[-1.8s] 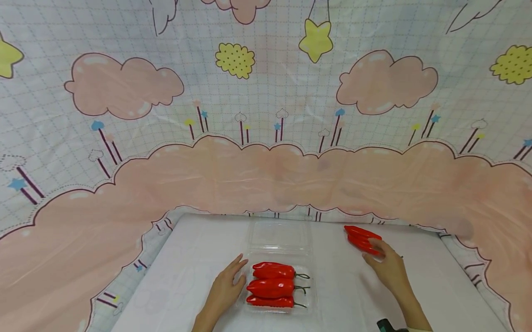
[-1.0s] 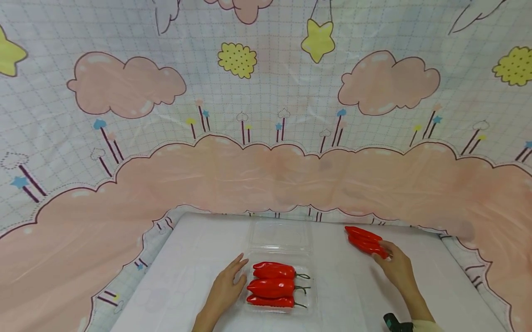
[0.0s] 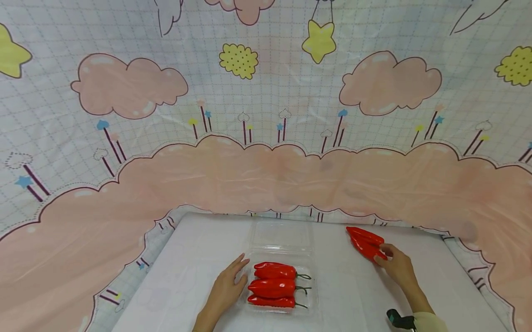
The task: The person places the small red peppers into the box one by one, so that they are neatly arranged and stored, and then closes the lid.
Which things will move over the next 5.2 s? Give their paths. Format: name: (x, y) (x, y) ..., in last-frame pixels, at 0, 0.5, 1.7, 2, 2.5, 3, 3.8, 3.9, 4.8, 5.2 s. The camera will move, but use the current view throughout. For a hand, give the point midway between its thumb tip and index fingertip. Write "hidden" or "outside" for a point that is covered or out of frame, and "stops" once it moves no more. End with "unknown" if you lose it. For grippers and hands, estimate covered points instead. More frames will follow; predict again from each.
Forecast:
small red pepper: (367, 249) (368, 252) (364, 245) (359, 245) (354, 245) (347, 245) (333, 244) (330, 243) (313, 249) (304, 252)
right hand: (372, 252) (371, 257) (367, 252) (364, 252) (358, 253) (351, 251) (338, 249) (335, 249) (318, 255) (309, 258)

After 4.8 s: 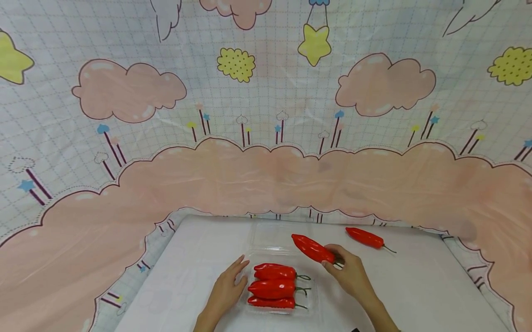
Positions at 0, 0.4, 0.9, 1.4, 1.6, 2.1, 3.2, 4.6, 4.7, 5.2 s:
small red pepper: (313, 249) (303, 253) (296, 253) (288, 256) (287, 257) (280, 258) stops
right hand: (317, 255) (309, 258) (302, 258) (294, 260) (291, 261) (286, 260) (288, 256) (316, 242) (318, 241) (334, 238)

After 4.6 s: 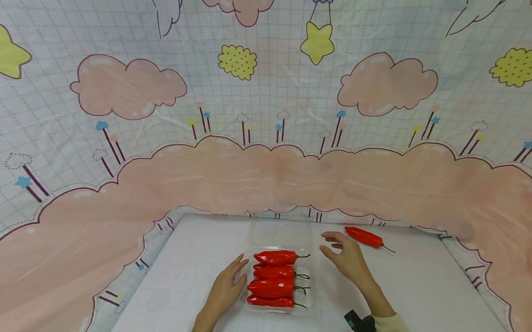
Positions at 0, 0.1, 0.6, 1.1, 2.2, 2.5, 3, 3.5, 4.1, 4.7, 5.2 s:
right hand: (316, 241) (318, 241) (334, 237) (348, 236) (364, 235) (366, 235) (366, 236) (368, 240) (365, 241) stops

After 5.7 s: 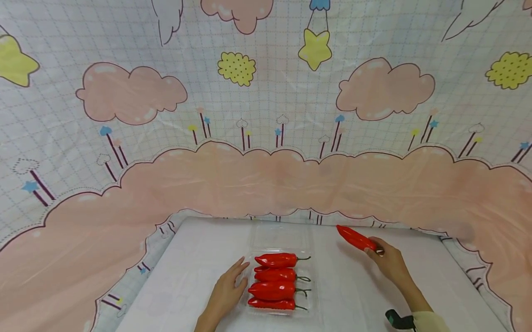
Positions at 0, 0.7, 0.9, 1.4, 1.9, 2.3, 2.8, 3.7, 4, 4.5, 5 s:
small red pepper: (357, 239) (348, 242) (344, 243) (338, 245) (331, 250) (325, 253) (315, 259) (298, 267) (291, 269) (283, 269) (277, 271)
right hand: (361, 245) (353, 246) (351, 247) (345, 249) (337, 254) (332, 257) (321, 264) (303, 269) (297, 270) (290, 271) (284, 271)

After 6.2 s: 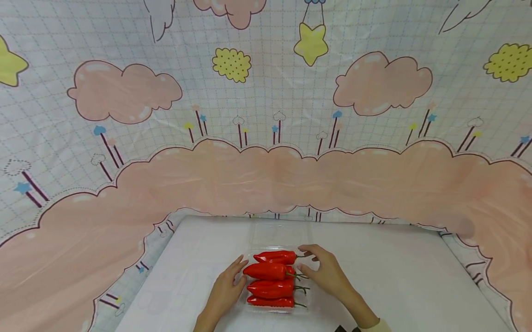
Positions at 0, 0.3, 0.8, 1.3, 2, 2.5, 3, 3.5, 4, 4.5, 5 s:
right hand: (292, 257) (302, 250) (308, 246) (311, 242) (313, 239) (309, 240) (305, 241) (305, 240) (305, 237) stops

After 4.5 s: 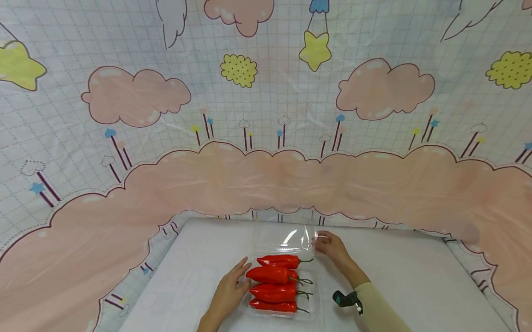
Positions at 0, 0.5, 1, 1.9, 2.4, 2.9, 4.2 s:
left hand: (246, 270) (246, 270) (243, 268) (232, 206) (243, 200) (244, 200) (240, 222)
right hand: (309, 238) (309, 238) (310, 239) (310, 240) (310, 240) (312, 239) (319, 230)

